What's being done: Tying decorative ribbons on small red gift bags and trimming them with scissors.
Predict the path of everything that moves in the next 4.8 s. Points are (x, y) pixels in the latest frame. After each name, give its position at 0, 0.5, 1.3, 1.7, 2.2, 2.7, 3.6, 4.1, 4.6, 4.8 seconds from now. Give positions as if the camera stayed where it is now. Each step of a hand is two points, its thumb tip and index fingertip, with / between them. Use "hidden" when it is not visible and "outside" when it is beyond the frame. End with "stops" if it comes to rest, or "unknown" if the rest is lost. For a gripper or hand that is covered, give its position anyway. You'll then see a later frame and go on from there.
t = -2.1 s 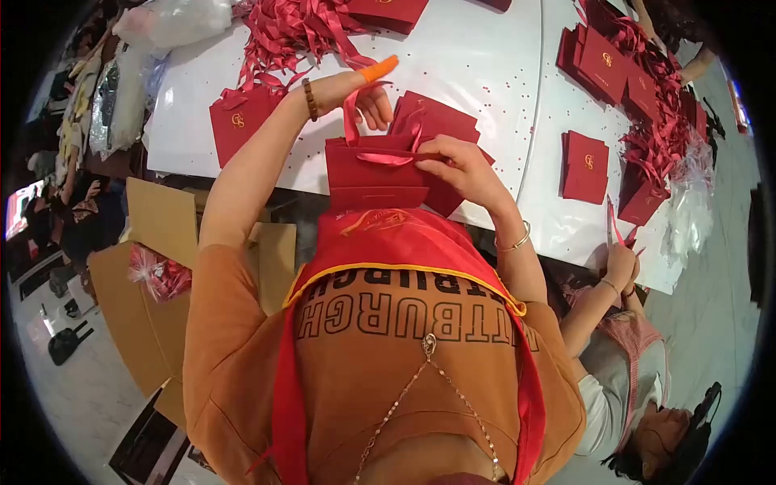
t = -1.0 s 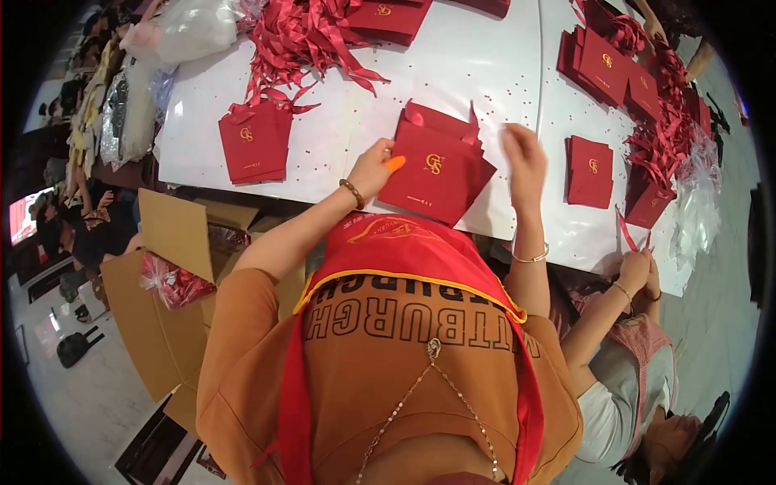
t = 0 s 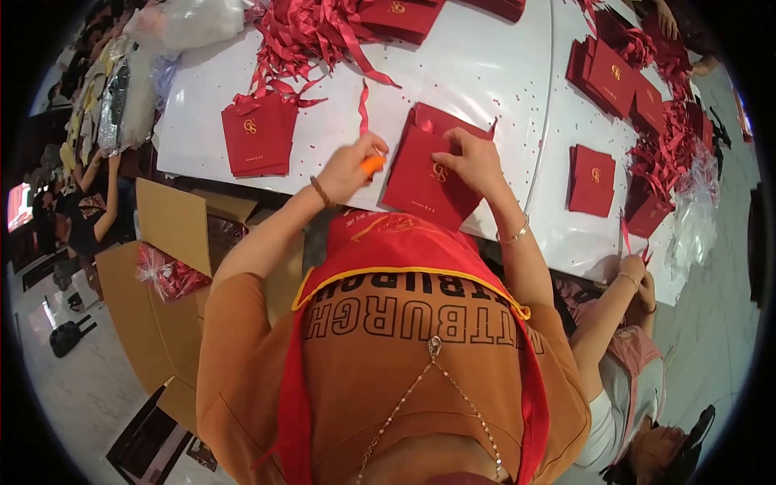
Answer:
red satin ribbon: (364, 112) (369, 111) (367, 113) (367, 121) (390, 157) (399, 139) (417, 111) (414, 120) (397, 152) (396, 152)
left hand: (379, 162)/(386, 154) (419, 146)/(423, 144) (423, 143)/(424, 140) (427, 145)/(426, 140) (421, 136)/(404, 139) (424, 115)/(419, 119) (434, 134)/(438, 130) (443, 148)/(447, 141) (447, 161)/(448, 157) (447, 162)/(452, 156)
right hand: (438, 153)/(448, 139) (435, 154)/(440, 137) (437, 154)/(438, 140) (433, 158)/(433, 142) (427, 162)/(436, 147) (416, 160)/(423, 149) (434, 160)/(447, 145) (461, 167)/(467, 157) (460, 171)/(465, 158) (460, 174)/(467, 161)

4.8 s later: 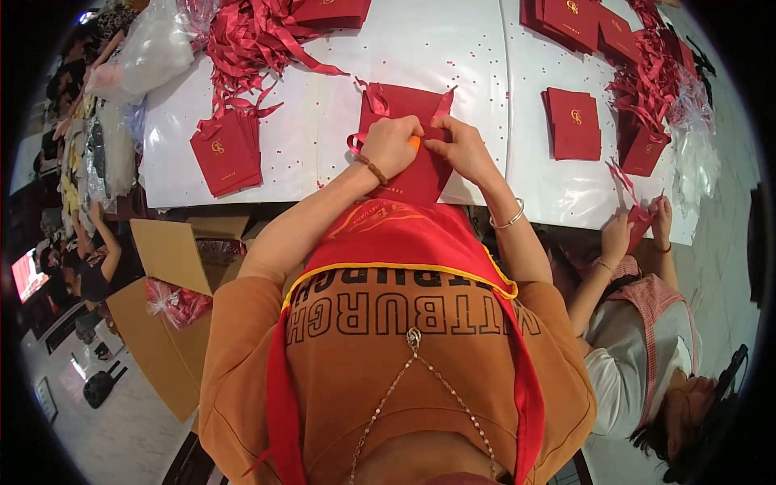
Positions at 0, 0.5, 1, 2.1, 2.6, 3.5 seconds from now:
red gift bag with gold logo: (406, 162) (402, 163) (401, 162) (389, 164) (387, 162) (338, 147)
red satin ribbon: (359, 138) (371, 111) (358, 138) (380, 136) (377, 140) (353, 109)
left hand: (413, 136)/(417, 129) (412, 138)/(419, 124) (413, 132)/(420, 115) (383, 68)/(375, 73) (410, 109)/(396, 114) (327, 112)/(321, 98)
right hand: (429, 145)/(434, 131) (427, 141)/(427, 127) (428, 141)/(425, 129) (422, 145)/(425, 130) (417, 143)/(418, 129) (379, 116)/(384, 101)

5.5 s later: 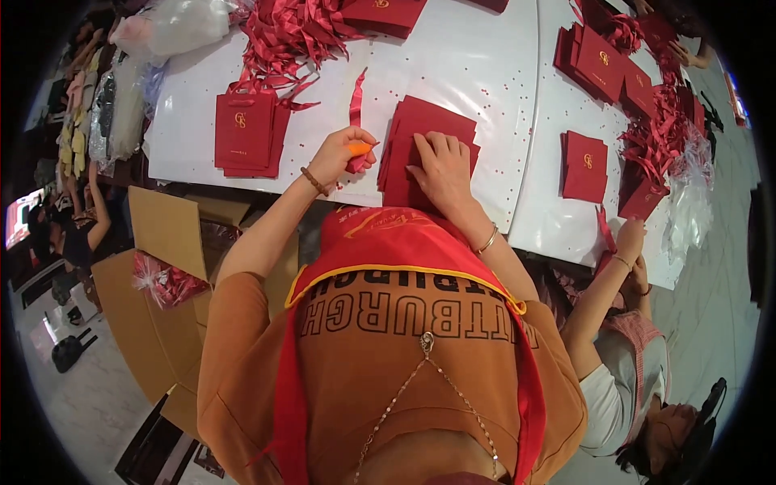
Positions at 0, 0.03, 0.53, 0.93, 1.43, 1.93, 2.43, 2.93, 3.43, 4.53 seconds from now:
red gift bag with gold logo: (427, 158) (427, 158) (428, 169) (427, 180) (425, 181) (422, 182) (419, 183) (416, 183) (411, 183) (416, 177)
red satin ribbon: (356, 112) (356, 111) (360, 114) (363, 112) (362, 111) (365, 107) (367, 108) (375, 156) (372, 157) (406, 113)
left hand: (367, 146)/(374, 145) (369, 147)/(376, 146) (395, 157)/(399, 152) (409, 150)/(410, 145) (408, 150)/(409, 147) (407, 156)/(405, 153) (404, 154)/(400, 148) (405, 151)/(402, 153) (414, 154)/(407, 158) (413, 142)/(414, 139)
right hand: (415, 166)/(417, 134) (416, 167)/(417, 136) (424, 164)/(423, 144) (420, 156)/(420, 137) (418, 155)/(418, 139) (419, 157)/(415, 150) (417, 158)/(415, 142) (414, 171)/(417, 164) (413, 171)/(420, 166) (429, 154)/(431, 138)

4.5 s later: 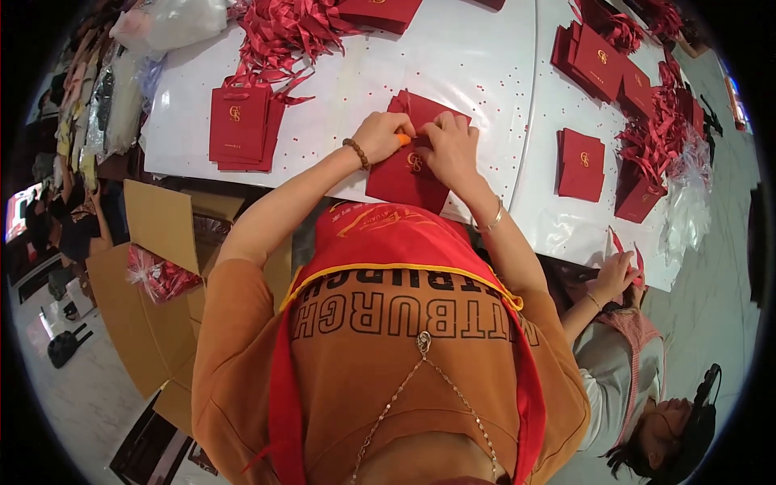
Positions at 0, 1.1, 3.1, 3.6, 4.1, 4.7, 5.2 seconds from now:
red gift bag with gold logo: (410, 171) (415, 177) (404, 177) (412, 166) (386, 137) (380, 117) (385, 115)
red satin ribbon: (400, 107) (381, 158) (406, 162) (508, 153) (384, 87) (432, 77) (440, 85)
left hand: (407, 136)/(408, 133) (435, 158)/(438, 145) (426, 98)/(423, 99) (430, 110)/(437, 103) (367, 58)/(371, 33) (342, 56)/(352, 45) (348, 78)/(353, 68)
right hand: (423, 148)/(425, 132) (446, 160)/(450, 150) (433, 167)/(435, 156) (454, 150)/(457, 138) (478, 130)/(480, 124) (380, 120)/(388, 85) (400, 105)/(408, 77)

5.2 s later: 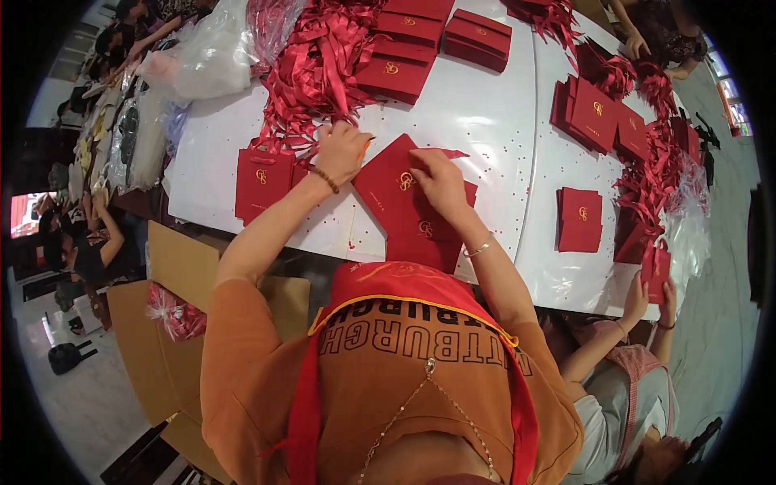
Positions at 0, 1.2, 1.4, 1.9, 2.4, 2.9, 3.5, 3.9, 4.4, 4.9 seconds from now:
red gift bag with gold logo: (399, 183) (437, 231) (427, 232) (426, 231) (426, 233) stops
red satin ribbon: (449, 154) (451, 173) (443, 170) (443, 171) (442, 174) (446, 175) (444, 176) (444, 177) (442, 178) (438, 179)
red satin ribbon: (330, 131) (363, 167) (366, 174) (366, 175) (364, 176) (370, 169) (369, 172) (366, 175) (356, 171) (354, 171)
left hand: (366, 147)/(370, 138) (400, 188)/(403, 183) (407, 204)/(407, 200) (412, 202)/(413, 197) (413, 203)/(412, 198) (411, 198)/(411, 193) (415, 198)/(417, 189) (419, 202)/(418, 187) (413, 207)/(414, 195) (413, 210)/(411, 193)
right hand: (413, 174)/(420, 148) (438, 203)/(436, 191) (426, 203)/(425, 190) (427, 205)/(426, 191) (428, 208)/(425, 192) (428, 208)/(426, 191) (426, 210)/(422, 194) (427, 213)/(421, 196) (427, 214)/(429, 202) (426, 215)/(425, 205)

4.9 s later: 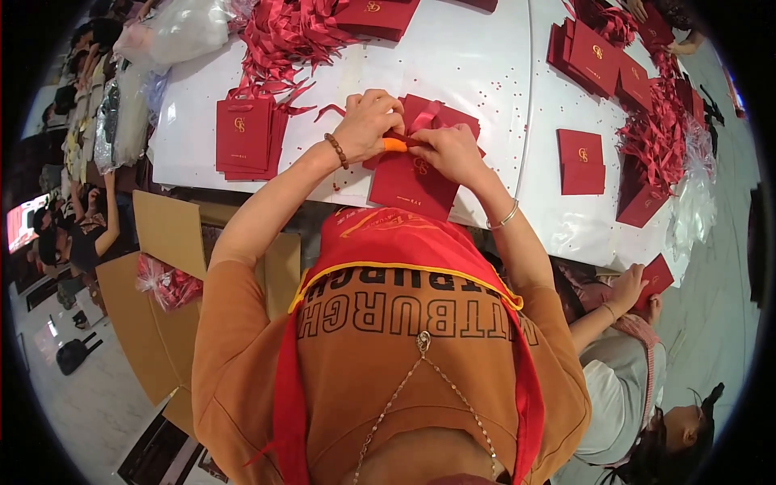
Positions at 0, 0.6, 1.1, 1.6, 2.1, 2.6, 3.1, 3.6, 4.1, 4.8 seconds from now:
red satin ribbon: (335, 110) (372, 158) (370, 157) (366, 140) (366, 136) (370, 126) (402, 122) (412, 125) (365, 150) (362, 151)
left hand: (401, 147)/(398, 130) (398, 143)/(388, 146) (401, 138)/(398, 135) (353, 79)/(355, 79) (331, 124)/(326, 120) (327, 118)/(342, 107) (401, 135)/(400, 134) (416, 140)/(414, 134) (426, 151)/(427, 145) (423, 147)/(420, 134)
right hand: (415, 152)/(414, 142) (406, 155)/(409, 149) (406, 155)/(407, 150) (412, 145)/(415, 138) (414, 140)/(421, 128) (414, 141)/(421, 131) (414, 150)/(418, 133) (441, 153)/(445, 147) (440, 154)/(442, 147) (436, 156)/(436, 142)

